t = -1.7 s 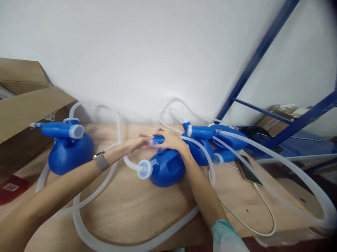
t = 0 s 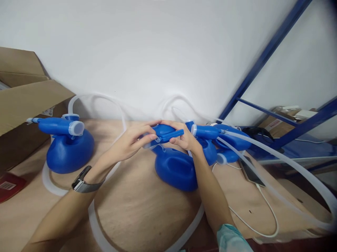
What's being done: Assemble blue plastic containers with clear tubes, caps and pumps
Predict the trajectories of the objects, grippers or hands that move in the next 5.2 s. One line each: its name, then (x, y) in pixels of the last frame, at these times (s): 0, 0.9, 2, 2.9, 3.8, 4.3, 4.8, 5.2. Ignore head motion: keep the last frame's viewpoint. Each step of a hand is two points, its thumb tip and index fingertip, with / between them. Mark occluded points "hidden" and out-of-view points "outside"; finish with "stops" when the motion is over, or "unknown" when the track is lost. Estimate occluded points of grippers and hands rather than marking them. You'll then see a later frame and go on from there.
blue pump head with cap: (164, 133) (174, 134) (158, 133) (153, 135) (149, 130) (157, 139) (151, 136) (154, 134)
left hand: (156, 136)/(156, 142) (160, 152)/(166, 128) (155, 137)/(161, 131) (152, 137)/(154, 135) (137, 137)/(140, 116) (134, 150)/(140, 136) (133, 128)/(143, 113) (144, 133)/(144, 106)
right hand: (168, 142)/(157, 122) (178, 131)/(161, 126) (161, 137)/(156, 127) (156, 142)/(152, 139) (152, 145)/(154, 118) (156, 154)/(153, 123) (156, 153)/(156, 123) (158, 147)/(160, 119)

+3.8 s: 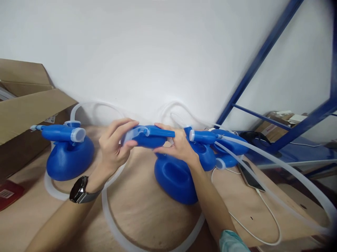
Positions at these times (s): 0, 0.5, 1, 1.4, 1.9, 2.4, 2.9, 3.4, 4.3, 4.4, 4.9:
blue plastic container: (176, 178) (176, 178) (176, 178) (176, 178) (177, 177) (166, 166) (165, 160) (151, 134) (137, 130) stops
blue pump head with cap: (149, 137) (153, 143) (153, 141) (154, 139) (125, 122) (160, 146) (158, 136) (134, 116) stops
blue container with pump and tube: (203, 152) (203, 152) (203, 152) (203, 152) (203, 152) (203, 152) (203, 152) (203, 152) (203, 152) (203, 160) (178, 140)
left hand: (138, 143)/(140, 123) (134, 155)/(141, 141) (134, 134)/(143, 121) (144, 139)/(144, 114) (127, 119)/(122, 111) (152, 152)/(167, 156) (149, 146)/(164, 139) (128, 152)/(135, 133) (137, 160)/(141, 140) (141, 163)/(144, 143) (144, 166)/(149, 149)
right hand: (151, 151)/(153, 124) (155, 159)/(153, 129) (155, 158)/(156, 129) (157, 152)/(159, 126) (173, 172)/(168, 152) (163, 164)/(158, 144) (160, 157)/(162, 139) (155, 127)/(161, 126) (218, 168)/(222, 159) (212, 167)/(220, 156) (175, 149)/(185, 140)

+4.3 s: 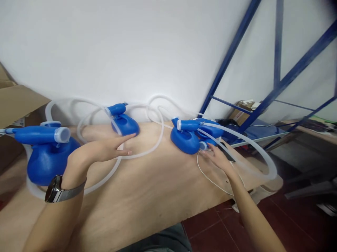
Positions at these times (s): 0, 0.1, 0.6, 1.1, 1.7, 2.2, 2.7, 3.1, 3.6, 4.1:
blue container with pump and tube: (185, 139) (187, 139) (165, 129) (157, 133) (163, 131) (169, 136) (167, 134) stops
blue plastic container: (210, 129) (210, 129) (210, 129) (210, 129) (210, 129) (209, 129) (217, 123) (212, 131) (212, 133) (237, 119)
blue pump head with cap: (207, 144) (207, 144) (207, 144) (207, 144) (207, 144) (203, 142) (207, 132) (205, 148) (202, 146) (220, 132)
clear tube with connector cap: hidden hidden hidden hidden hidden (178, 97) (178, 97) (178, 97) (178, 97) (183, 101)
clear round cap: hidden hidden (201, 145) (201, 145) (201, 145) (200, 147) (199, 149) (198, 150) (195, 146) (213, 131)
left hand: (132, 151)/(133, 134) (136, 153)/(136, 136) (139, 156)/(141, 142) (158, 154)/(158, 139) (165, 145)/(161, 129) (165, 152)/(164, 133) (165, 151)/(163, 131) (166, 150)/(163, 132) (166, 150)/(163, 132) (166, 149)/(161, 130)
right hand: (202, 150)/(205, 143) (197, 151)/(203, 141) (165, 140)/(173, 131) (154, 165)/(160, 146) (214, 158)/(211, 146) (201, 146)/(201, 138) (204, 134)/(205, 129) (204, 133)/(197, 129) (202, 151)/(200, 141) (218, 137)/(220, 128)

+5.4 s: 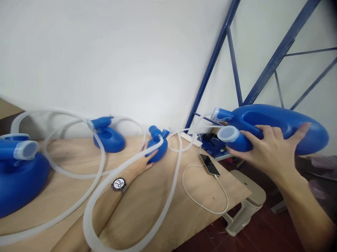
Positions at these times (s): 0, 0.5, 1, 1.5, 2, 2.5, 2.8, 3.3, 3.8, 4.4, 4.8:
blue container with pump and tube: (157, 146) (155, 139) (155, 145) (158, 138) stops
blue plastic container: (276, 130) (236, 118) (181, 101) (121, 140) (133, 152) (133, 153) (138, 152) stops
blue pump head with cap: (238, 139) (211, 134) (168, 125) (99, 155) (121, 177) (115, 182) (116, 181) (116, 186) (129, 188) (128, 187) (128, 190)
clear tube with connector cap: (192, 127) (144, 89) (84, 41) outside (22, 100) (23, 103) stops
clear round cap: (228, 134) (206, 129) (168, 120) (90, 153) (113, 178) (105, 184) (106, 183) (98, 178) (88, 179) (109, 176) (109, 176)
white plastic ring: hidden hidden hidden hidden hidden hidden hidden (105, 190) (119, 193) (117, 193) (104, 185)
left hand: (151, 161)/(156, 149) (154, 151)/(156, 143) (137, 161)/(141, 157) (97, 173)/(99, 171) (109, 186)/(108, 167) (106, 190)/(107, 173) (105, 189)/(107, 171) (94, 181)/(99, 169) (89, 178)/(92, 172) (117, 201)/(118, 203) (110, 197)/(106, 200)

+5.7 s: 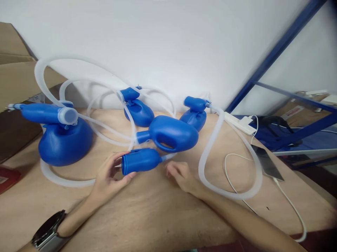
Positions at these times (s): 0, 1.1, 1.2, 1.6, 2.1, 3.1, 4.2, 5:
blue plastic container: (173, 134) (173, 134) (173, 134) (173, 134) (173, 134) (166, 131) (197, 146) (203, 147)
blue pump head with cap: (142, 161) (145, 170) (152, 179) (150, 176) (149, 182) (149, 171) (153, 172) (153, 172)
clear tube with connector cap: (46, 61) (62, 68) (54, 67) (51, 62) (43, 58) (27, 50) (67, 57) (95, 79)
left hand: (133, 170)/(130, 154) (132, 186)/(136, 171) (141, 195)/(147, 180) (141, 173)/(138, 179) (138, 188)/(140, 171) (138, 179)/(143, 161) (155, 136)/(154, 138) (100, 89)/(103, 102)
right hand: (166, 165)/(164, 172) (175, 147)/(164, 156) (174, 143)/(175, 157) (171, 141)/(180, 154) unknown

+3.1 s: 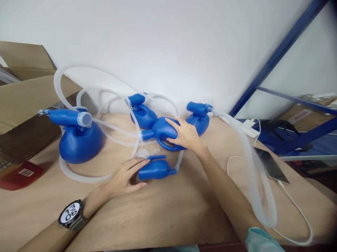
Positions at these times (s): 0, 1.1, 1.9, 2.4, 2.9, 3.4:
blue plastic container: (170, 133) (196, 144) (201, 146) (203, 142) (209, 149) (219, 157)
clear tube with connector cap: (63, 69) (97, 76) (115, 90) (126, 92) stops
left hand: (144, 178)/(149, 161) (160, 137)/(159, 139) (117, 97)/(118, 108) (161, 135)/(155, 133) (164, 150)/(157, 154) (170, 160)/(163, 164)
right hand: (167, 138)/(165, 118) (179, 134)/(177, 123) (191, 137)/(183, 123) (193, 133)/(189, 119) (197, 145)/(188, 126) (212, 154)/(194, 130)

